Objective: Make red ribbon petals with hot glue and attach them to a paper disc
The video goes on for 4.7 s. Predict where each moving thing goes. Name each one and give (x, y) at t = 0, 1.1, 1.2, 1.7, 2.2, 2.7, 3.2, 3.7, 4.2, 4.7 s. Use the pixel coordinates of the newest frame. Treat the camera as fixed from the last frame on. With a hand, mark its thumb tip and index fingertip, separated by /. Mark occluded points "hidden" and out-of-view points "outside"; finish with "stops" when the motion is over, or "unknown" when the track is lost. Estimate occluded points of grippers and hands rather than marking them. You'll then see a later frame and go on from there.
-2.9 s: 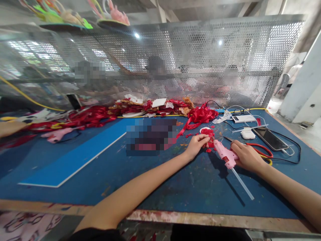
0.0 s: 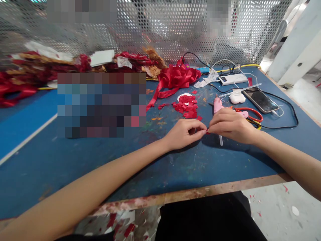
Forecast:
small red ribbon petal: (208, 131) (206, 125) (206, 124) (207, 124) (206, 124) (208, 126) (208, 127) (207, 129) (206, 131) (179, 116)
left hand: (205, 131)/(206, 134) (207, 130)/(207, 128) (207, 129)/(207, 128) (206, 127)/(206, 126) (205, 126)/(204, 127) (205, 128)/(205, 130) (204, 129)/(205, 130) (204, 129)/(205, 132) (207, 132)/(203, 133) (170, 99)/(171, 100)
right hand: (213, 132)/(208, 134) (210, 127)/(209, 129) (210, 127)/(209, 129) (208, 125)/(208, 126) (210, 126)/(209, 127) (210, 128)/(216, 123) (215, 128)/(214, 130) (211, 129)/(212, 136) (208, 135)/(211, 141) (218, 120)/(221, 128)

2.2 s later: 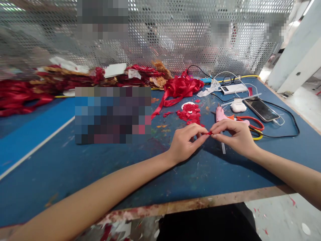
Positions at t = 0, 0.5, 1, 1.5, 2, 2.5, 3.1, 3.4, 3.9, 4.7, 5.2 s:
small red ribbon petal: (210, 133) (211, 134) (211, 136) (211, 137) (210, 140) (183, 124) (157, 109) (158, 108) (167, 114) stops
left hand: (209, 135)/(207, 136) (208, 136)/(208, 138) (208, 137)/(208, 138) (207, 137)/(208, 140) (210, 140)/(206, 141) (175, 108)/(176, 109) (166, 107)/(165, 111) (163, 107)/(165, 106) (162, 106)/(168, 105) (167, 105)/(166, 115) (176, 111)/(179, 109)
right hand: (213, 135)/(212, 136) (213, 136)/(219, 132) (217, 136)/(217, 139) (214, 138)/(215, 145) (211, 143)/(214, 150) (221, 129)/(224, 137) (220, 129)/(225, 134) (220, 130)/(224, 135) (219, 131)/(223, 135) (218, 132)/(223, 136) (217, 134)/(221, 138)

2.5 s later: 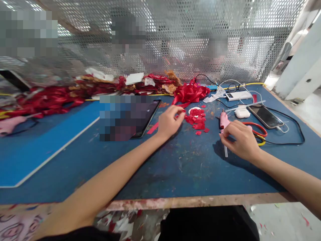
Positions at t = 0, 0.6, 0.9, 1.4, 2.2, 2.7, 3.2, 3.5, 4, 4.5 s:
small red ribbon petal: (189, 127) (168, 113) (168, 112) (175, 117) stops
small red ribbon petal: hidden hidden hidden hidden hidden hidden hidden hidden (213, 137) (207, 128)
left hand: (183, 113)/(184, 114) (175, 111)/(173, 115) (172, 111)/(174, 110) (171, 111)/(176, 110) (176, 110)/(174, 119) (183, 115)/(186, 114) (181, 111)/(183, 113) (199, 122)/(200, 125) (211, 135)/(212, 138) (207, 127)/(206, 128)
right hand: (223, 133)/(226, 140) (223, 133)/(227, 138) (223, 134)/(226, 139) (222, 135)/(226, 139) (221, 136)/(225, 140) (220, 138)/(224, 141) (220, 138)/(223, 142) (218, 137)/(220, 138) (220, 137)/(217, 137) (237, 135)/(228, 124)

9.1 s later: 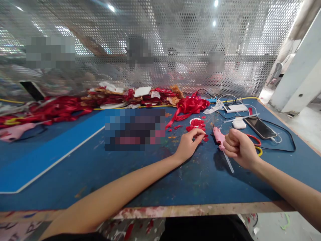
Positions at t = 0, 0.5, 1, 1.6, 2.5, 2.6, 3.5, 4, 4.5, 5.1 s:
small red ribbon petal: (205, 135) (211, 146) (212, 147) (212, 149) (212, 147) (212, 147) (212, 146) (213, 150) stops
left hand: (203, 135)/(206, 136) (211, 144)/(210, 145) (211, 147)/(212, 148) (210, 148)/(213, 149) (210, 144)/(212, 143) (210, 145)/(212, 145) (211, 147)/(211, 148) (209, 150)/(210, 152) (210, 149)/(211, 150) (208, 151)/(209, 153)
right hand: (229, 130)/(237, 143) (216, 145)/(215, 146) (217, 149)/(214, 153) (216, 150)/(213, 154) (215, 149)/(215, 154) (215, 148)/(215, 153) (217, 148)/(218, 148) (218, 150)/(218, 151) (218, 151)/(219, 150) (217, 151)/(215, 153)

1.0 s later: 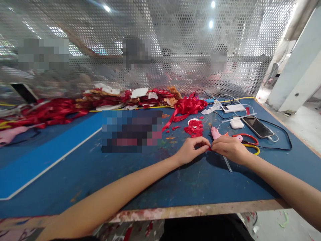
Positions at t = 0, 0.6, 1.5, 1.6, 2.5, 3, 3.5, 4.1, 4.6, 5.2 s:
left hand: (209, 148)/(210, 148) (208, 148)/(211, 149) (208, 145)/(210, 143) (208, 145)/(210, 145) (209, 147)/(209, 148) (207, 150)/(208, 152) (208, 149)/(209, 150) (206, 151)/(207, 153) stops
right hand: (214, 149)/(212, 153) (213, 150)/(212, 154) (213, 149)/(213, 154) (213, 148)/(213, 153) (215, 148)/(216, 148) (216, 150)/(216, 151) (216, 151)/(217, 150) (215, 151)/(213, 153) stops

